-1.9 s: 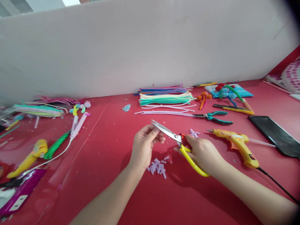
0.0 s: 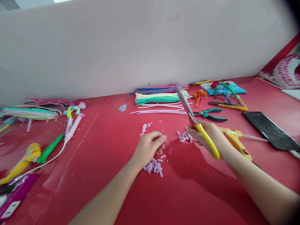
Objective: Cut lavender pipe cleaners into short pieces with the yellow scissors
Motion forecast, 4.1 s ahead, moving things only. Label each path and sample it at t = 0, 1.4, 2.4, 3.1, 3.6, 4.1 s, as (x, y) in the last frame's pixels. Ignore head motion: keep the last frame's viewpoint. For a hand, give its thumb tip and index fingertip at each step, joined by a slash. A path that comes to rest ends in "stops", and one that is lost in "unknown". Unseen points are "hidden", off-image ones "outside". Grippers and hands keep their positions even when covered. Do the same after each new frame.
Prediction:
yellow-handled scissors: (196, 124) (182, 140) (176, 140) stops
short lavender pipe cleaner piece: hidden (174, 147) (151, 127) stops
left hand: (165, 137)/(166, 145) (174, 149)/(173, 152) (153, 132)/(155, 130) (153, 131)/(154, 129) stops
right hand: (190, 133)/(192, 136) (178, 147)/(180, 150) (176, 147)/(183, 145) (175, 147)/(184, 146) stops

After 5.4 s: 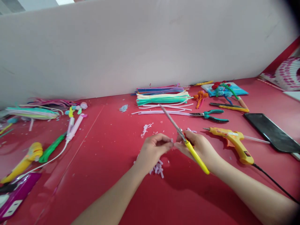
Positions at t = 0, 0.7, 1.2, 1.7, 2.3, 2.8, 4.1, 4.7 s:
yellow-handled scissors: (185, 139) (176, 141) (176, 141) (176, 141) (184, 138) (186, 140) (176, 140) (179, 140)
short lavender pipe cleaner piece: (172, 142) (152, 127) (152, 127) (152, 126) (169, 137) (176, 147) (152, 127) (153, 126)
left hand: (172, 144)/(173, 145) (155, 131)/(155, 130) (155, 132)/(155, 131) (155, 132)/(156, 130) (168, 140)/(172, 142) (177, 150)/(178, 151) (154, 132)/(155, 131) (154, 131)/(154, 129)

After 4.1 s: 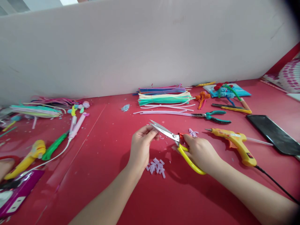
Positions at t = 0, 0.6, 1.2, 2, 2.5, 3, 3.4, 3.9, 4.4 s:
yellow-handled scissors: (178, 141) (181, 140) (191, 135) (179, 141) (176, 143) (176, 143) (179, 141) (189, 134) (193, 132)
short lavender pipe cleaner piece: (154, 126) (155, 126) (177, 144) (156, 127) (152, 127) (153, 127) (154, 126) (176, 144) (180, 143)
left hand: (156, 131)/(158, 130) (156, 130)/(157, 128) (177, 145)/(180, 151) (156, 132)/(156, 131) (154, 132)/(155, 133) (154, 131)/(155, 131) (155, 131)/(155, 131) (174, 147)/(177, 149) (175, 143)/(177, 149)
right hand: (179, 148)/(186, 146) (179, 146)/(189, 147) (181, 144)/(183, 147) (177, 148)/(186, 146) (176, 149)/(184, 146) (177, 149)/(184, 147) (178, 147)/(188, 149) (183, 144)/(183, 146) (187, 141)/(188, 145)

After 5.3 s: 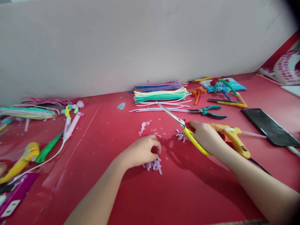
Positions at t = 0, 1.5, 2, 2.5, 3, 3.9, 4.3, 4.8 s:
yellow-handled scissors: (185, 126) (180, 138) (174, 138) (174, 138) (174, 137) (175, 137) (179, 134) (186, 132)
short lavender pipe cleaner piece: hidden (173, 144) (151, 125) (150, 124) (149, 124) (150, 123) (159, 128) (175, 144)
left hand: (156, 155)/(160, 156) (173, 146)/(172, 147) (153, 130)/(155, 128) (152, 128)/(154, 127) (152, 129)/(154, 127) (150, 128)/(152, 125) (158, 131)/(161, 131) (174, 144)/(175, 147)
right hand: (186, 131)/(190, 132) (177, 145)/(180, 146) (174, 144)/(180, 141) (174, 145)/(181, 142) (175, 143)/(182, 141) (176, 144)/(185, 142) (175, 140)/(181, 142) (178, 142)/(181, 145)

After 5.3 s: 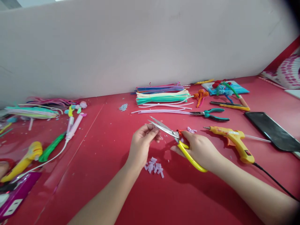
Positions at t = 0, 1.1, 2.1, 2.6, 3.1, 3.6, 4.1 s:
yellow-handled scissors: (179, 139) (179, 141) (179, 139) (191, 133) (186, 138) (178, 139) (176, 140)
short lavender pipe cleaner piece: (155, 126) (153, 125) (154, 125) (177, 148) (175, 147) (152, 126) (150, 126)
left hand: (157, 130)/(159, 130) (155, 129)/(156, 129) (154, 129)/(156, 128) (177, 148)/(178, 152) (177, 150)/(177, 152) (153, 130)/(153, 129) (151, 130)/(153, 129)

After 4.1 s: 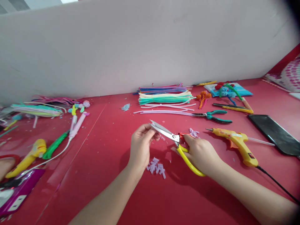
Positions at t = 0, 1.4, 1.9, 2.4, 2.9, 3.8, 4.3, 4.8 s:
yellow-handled scissors: (178, 141) (181, 138) (193, 135) (190, 139) (180, 140) (180, 141) (181, 139) (195, 131)
short lavender pipe cleaner piece: (153, 126) (153, 125) (177, 143) (179, 147) (158, 127) (154, 125) (155, 125) (178, 141)
left hand: (154, 130)/(156, 129) (155, 129)/(154, 128) (177, 144)/(180, 148) (180, 149)/(179, 149) (160, 131)/(161, 131) (157, 130)/(158, 129) (157, 130)/(158, 129) (176, 142)/(179, 148)
right hand: (178, 148)/(187, 147) (181, 145)/(189, 144) (182, 143)/(183, 146) (183, 147)/(187, 148) (180, 147)/(186, 144) (179, 147)/(189, 148) (180, 146)/(190, 147) (184, 139)/(185, 147)

